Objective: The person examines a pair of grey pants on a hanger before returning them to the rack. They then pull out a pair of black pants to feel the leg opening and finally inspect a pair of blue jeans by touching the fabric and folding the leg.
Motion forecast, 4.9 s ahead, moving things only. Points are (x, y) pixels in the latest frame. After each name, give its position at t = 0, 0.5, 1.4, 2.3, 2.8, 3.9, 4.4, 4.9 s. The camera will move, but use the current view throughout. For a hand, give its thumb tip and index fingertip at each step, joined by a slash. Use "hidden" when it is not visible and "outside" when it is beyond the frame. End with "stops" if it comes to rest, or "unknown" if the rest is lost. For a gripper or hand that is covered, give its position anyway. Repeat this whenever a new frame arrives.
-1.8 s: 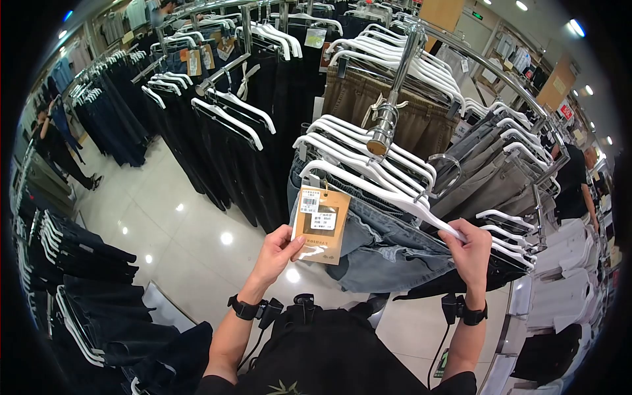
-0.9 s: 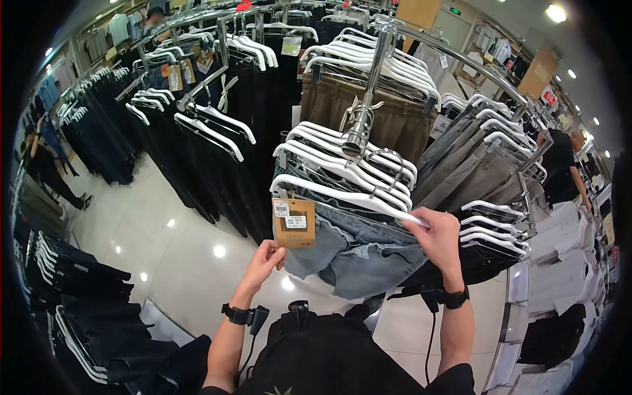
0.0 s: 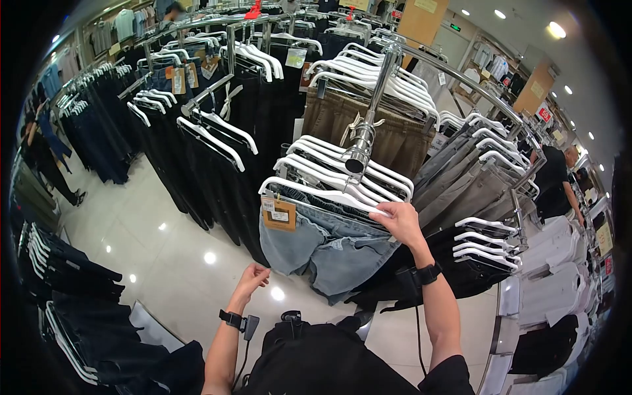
light blue jeans on white hanger: (326, 239) (324, 241) (323, 241) (319, 246) (315, 244) (318, 240) (318, 249) (311, 251)
left hand: (270, 270)/(265, 269) (275, 240)/(259, 225) (271, 272)/(271, 264) (263, 315)/(262, 310) (253, 323)/(251, 320) (280, 226)/(286, 226) (275, 278)/(285, 271) (287, 298)/(293, 286)
right hand: (372, 215)/(377, 211) (370, 220)/(375, 215) (373, 214)/(379, 209) (373, 212)/(379, 206) (374, 212)/(380, 205) (318, 296)/(316, 285) (346, 250)/(334, 244) (342, 270)/(345, 266)

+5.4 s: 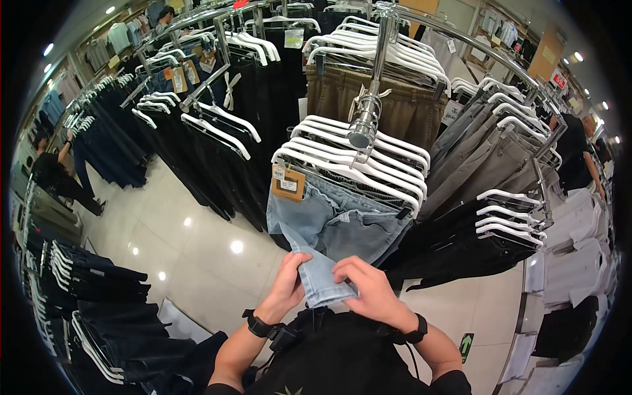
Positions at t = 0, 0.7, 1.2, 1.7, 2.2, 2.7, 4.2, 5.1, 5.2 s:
left hand: (307, 254)/(311, 253) (327, 276)/(325, 254) (314, 262)/(314, 256) (312, 251)/(320, 253) (317, 251)/(320, 263) (316, 251)/(309, 264) (290, 247)/(310, 247) (294, 246)/(305, 249) (294, 248)/(302, 251)
right hand: (342, 293)/(341, 278) (331, 282)/(331, 270) (347, 257)/(341, 253) (343, 264)/(335, 254) (339, 263)/(335, 266) (346, 253)/(330, 258) (346, 246)/(333, 250) (338, 273)/(331, 253) (338, 273)/(333, 253)

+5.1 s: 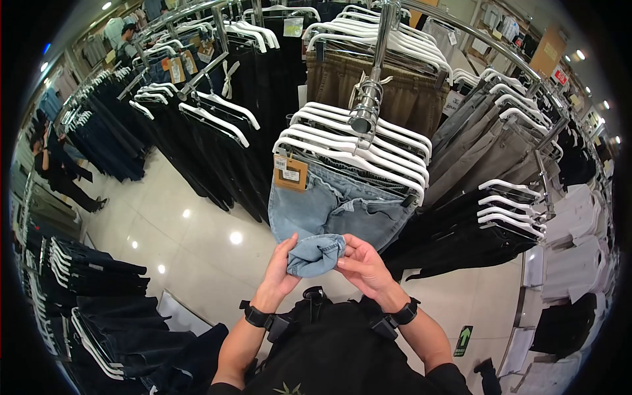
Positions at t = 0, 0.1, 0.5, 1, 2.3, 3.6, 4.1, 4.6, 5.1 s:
left hand: (294, 234)/(305, 237) (294, 237)/(302, 239) (318, 257)/(318, 251) (304, 234)/(312, 238) (301, 234)/(306, 236) (318, 263)/(320, 251) (299, 253)/(308, 238) (295, 246)/(316, 239) (280, 228)/(305, 227)
right hand: (339, 261)/(332, 240) (339, 262)/(334, 241) (332, 264)/(330, 247) (336, 249)/(323, 252) (341, 244)/(330, 237) (336, 242)/(326, 237) (340, 240)/(329, 241) (329, 236)/(320, 237) (341, 235)/(326, 238)

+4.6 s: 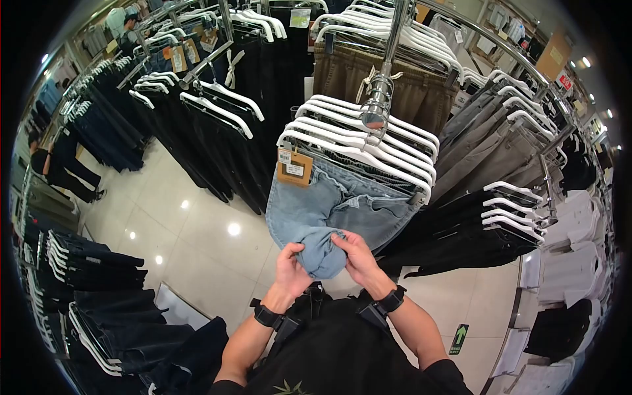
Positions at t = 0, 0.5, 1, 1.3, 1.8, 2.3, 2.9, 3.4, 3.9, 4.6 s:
left hand: (300, 243)/(321, 235) (285, 224)/(310, 223) (287, 237)/(301, 238) (285, 249)/(294, 248) (313, 282)/(317, 267) (283, 253)/(280, 247) (293, 263)/(289, 256) (285, 263)/(281, 259) (290, 259)/(285, 256) (297, 256)/(292, 254)
right hand: (334, 233)/(324, 234) (347, 233)/(331, 235) (340, 242)/(323, 243) (330, 260)/(326, 250) (341, 248)/(342, 239) (309, 289)/(306, 286) (329, 256)/(330, 250) (342, 253)/(340, 245) (352, 247)/(356, 243) (349, 252)/(356, 251)

